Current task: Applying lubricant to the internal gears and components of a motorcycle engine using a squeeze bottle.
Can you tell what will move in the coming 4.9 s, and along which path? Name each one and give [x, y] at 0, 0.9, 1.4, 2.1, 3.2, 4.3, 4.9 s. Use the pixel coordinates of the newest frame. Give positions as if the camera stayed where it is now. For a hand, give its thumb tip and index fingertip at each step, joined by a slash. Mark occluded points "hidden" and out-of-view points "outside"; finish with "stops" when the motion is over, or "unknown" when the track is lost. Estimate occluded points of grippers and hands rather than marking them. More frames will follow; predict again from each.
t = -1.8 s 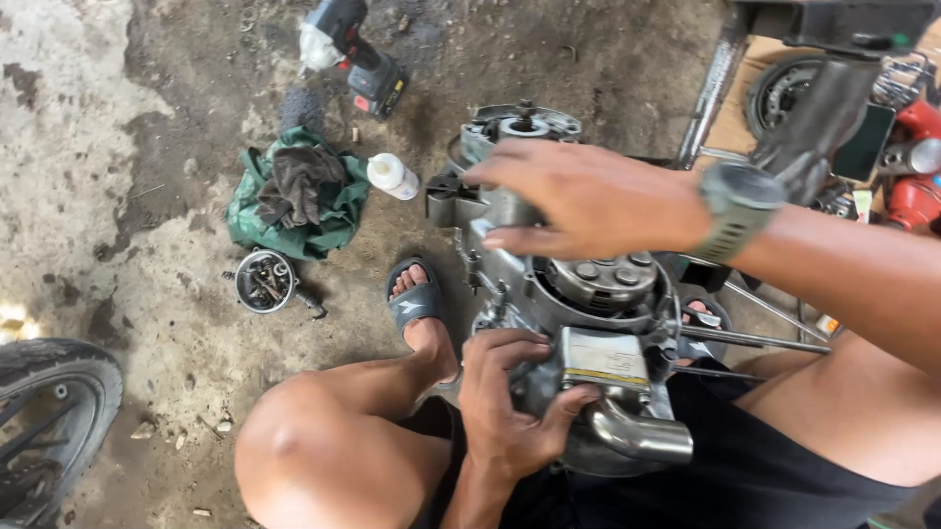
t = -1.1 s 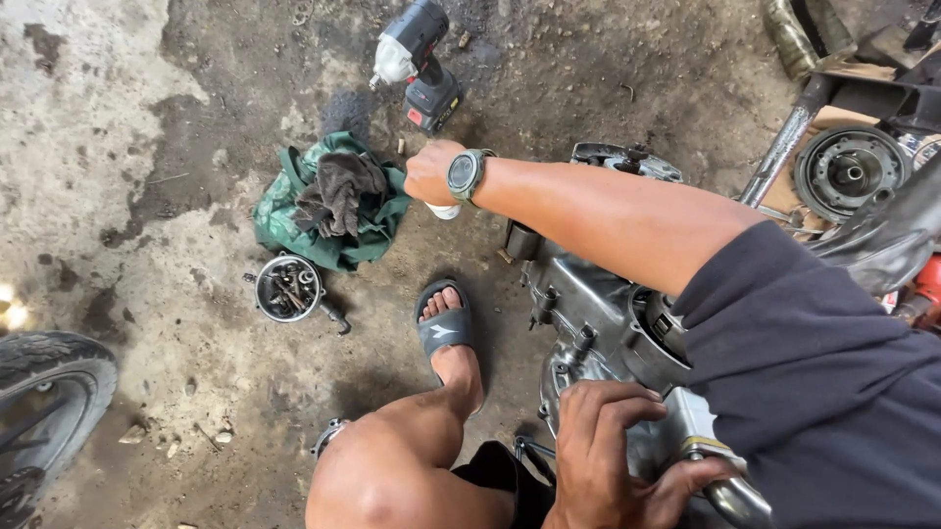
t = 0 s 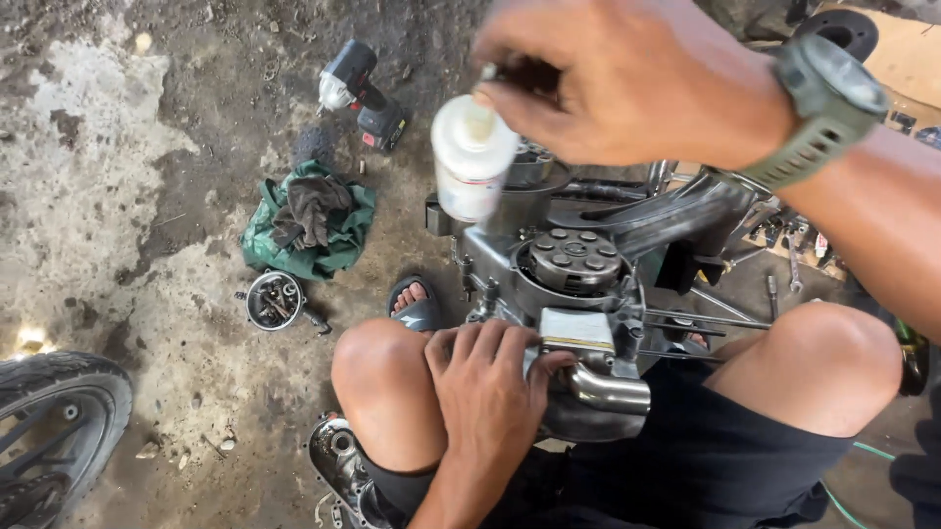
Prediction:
white GGI oil squeeze bottle: [472, 162] [703, 146] [680, 165] [767, 174] [768, 219] stops
left hand: [567, 352]/[534, 339] [621, 303]/[555, 204] [699, 243]/[656, 123] [722, 214]/[663, 133] [613, 255]/[592, 224] [601, 266]/[584, 230] [603, 268]/[580, 243]
right hand: [500, 92]/[502, 72] [762, 76]/[802, 64] [706, 265]/[799, 30] [805, 230]/[807, 127] [816, 200]/[780, 177] [810, 203]/[779, 172] [805, 205]/[774, 170]

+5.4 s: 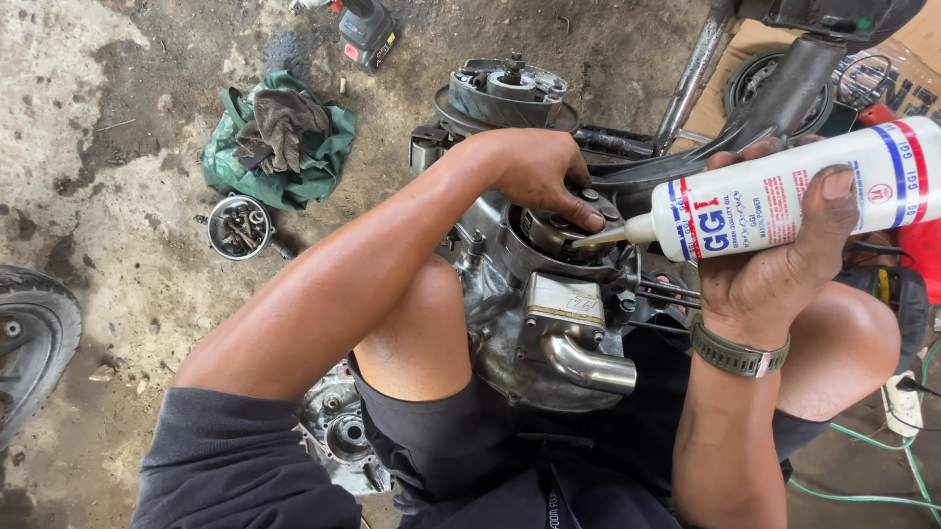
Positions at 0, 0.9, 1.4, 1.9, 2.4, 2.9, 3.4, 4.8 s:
left hand: [598, 234]/[571, 208] [601, 236]/[570, 205] [601, 233]/[564, 208] [602, 233]/[566, 208] [601, 232]/[562, 203] [602, 233]/[563, 203] [605, 234]/[558, 205] [617, 216]/[554, 187]
right hand: [841, 185]/[809, 143] [836, 187]/[803, 146] [842, 188]/[812, 145] [849, 187]/[824, 142] [853, 187]/[827, 139] [852, 189]/[825, 139] [861, 191]/[838, 142] [844, 195]/[816, 150]

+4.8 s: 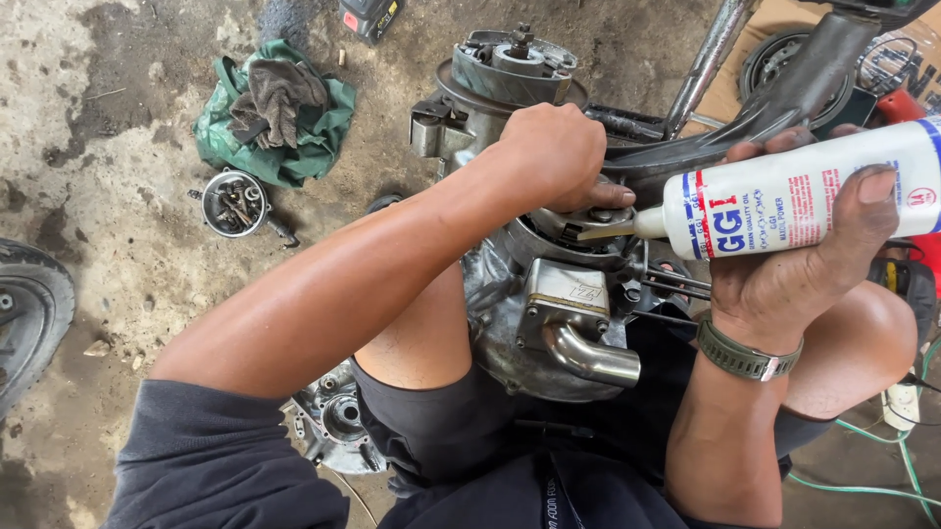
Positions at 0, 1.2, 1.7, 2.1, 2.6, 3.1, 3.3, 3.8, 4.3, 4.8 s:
left hand: [627, 205]/[562, 172] [621, 206]/[573, 169] [621, 206]/[576, 166] [620, 207]/[577, 166] [620, 205]/[581, 165] [619, 206]/[578, 167] [619, 206]/[581, 168] [621, 201]/[577, 164] [620, 197]/[574, 173] [616, 196]/[581, 162]
right hand: [881, 189]/[849, 139] [874, 183]/[848, 128] [876, 184]/[846, 132] [876, 179]/[883, 110] [881, 182]/[883, 116] [891, 180]/[878, 116] [886, 179]/[886, 104] [885, 182]/[891, 107] [893, 185]/[876, 120] [891, 183]/[870, 132]

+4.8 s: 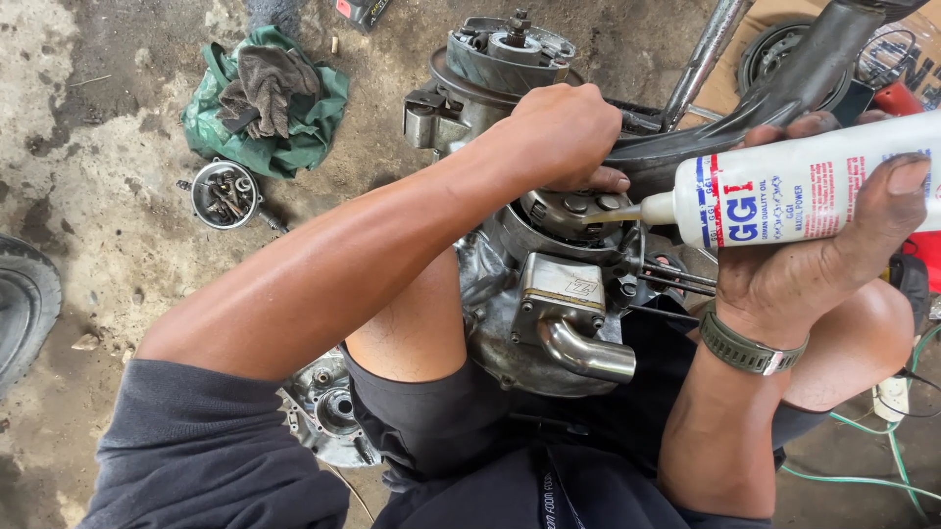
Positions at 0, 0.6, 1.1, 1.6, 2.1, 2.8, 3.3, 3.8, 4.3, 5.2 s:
white GGI oil squeeze bottle: [829, 182] [816, 184] [809, 181] [812, 178] [813, 177] [858, 197] [859, 197] [838, 196] [824, 192] [835, 195]
left hand: [617, 188]/[582, 152] [612, 178]/[577, 144] [613, 173]/[581, 140] [607, 172]/[586, 141] [607, 172]/[585, 142] [617, 157]/[588, 133] [615, 193]/[568, 158] [613, 226]/[568, 188] [618, 222]/[586, 176] [619, 228]/[563, 186]
right hand: [906, 176]/[884, 123] [892, 182]/[858, 122] [884, 177]/[860, 119] [897, 175]/[864, 118] [897, 176]/[884, 107] outside/[940, 123] outside/[940, 130] [928, 199]/[880, 140] [900, 195]/[869, 136] [926, 193]/[891, 130]

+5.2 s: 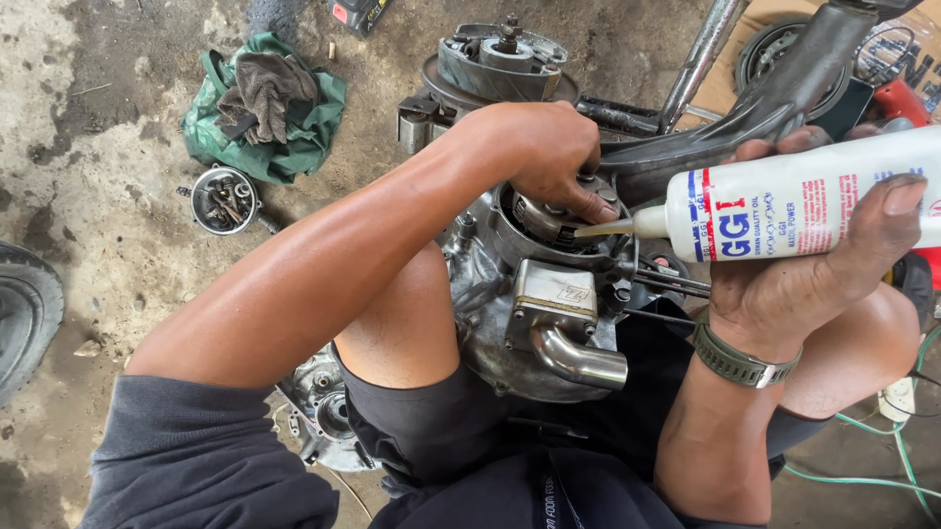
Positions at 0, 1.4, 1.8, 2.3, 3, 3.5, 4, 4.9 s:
white GGI oil squeeze bottle: [823, 197] [820, 194] [809, 195] [803, 197] [798, 195] [799, 194] [803, 194] [816, 194]
left hand: [613, 231]/[557, 190] [629, 220]/[560, 178] [629, 203]/[562, 169] [624, 199]/[563, 165] [616, 208]/[569, 153] stops
right hand: [911, 195]/[878, 132] [920, 198]/[875, 130] [894, 195]/[855, 130] [872, 193]/[843, 130] [872, 193]/[840, 133] [876, 193]/[843, 133] [882, 196]/[847, 135] [914, 197]/[881, 110]

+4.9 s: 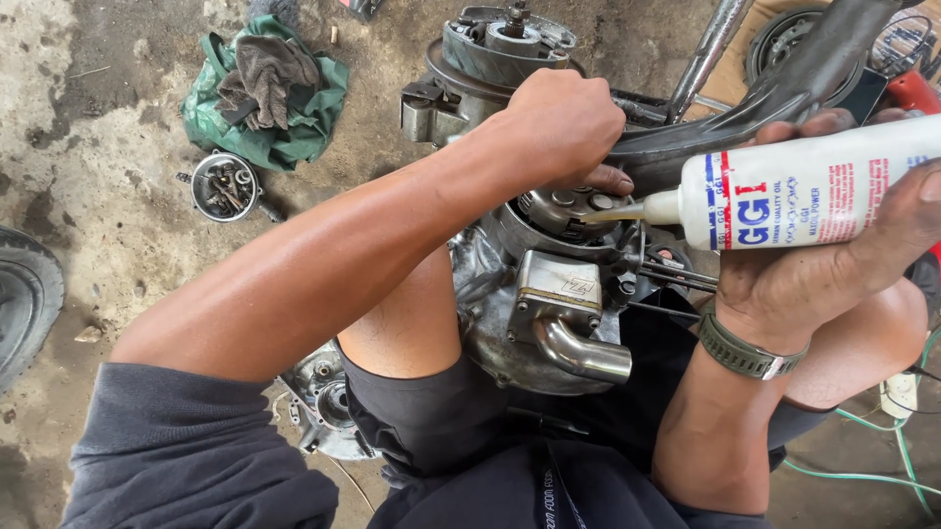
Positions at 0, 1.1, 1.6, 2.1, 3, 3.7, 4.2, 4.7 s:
white GGI oil squeeze bottle: [834, 185] [802, 184] [792, 179] [790, 177] [813, 178] [793, 178] stops
left hand: [624, 194]/[579, 142] [609, 173]/[564, 132] [608, 171]/[568, 134] [609, 171]/[568, 135] [579, 134]/[563, 147] [595, 163]/[562, 136] [608, 195]/[553, 143] [589, 214]/[546, 149]
right hand: [939, 188]/[905, 99] [883, 181]/[847, 122] [864, 174]/[838, 116] [870, 175]/[837, 117] [906, 181]/[870, 107] [869, 174]/[843, 113] [868, 177]/[843, 112] [876, 176]/[861, 110]

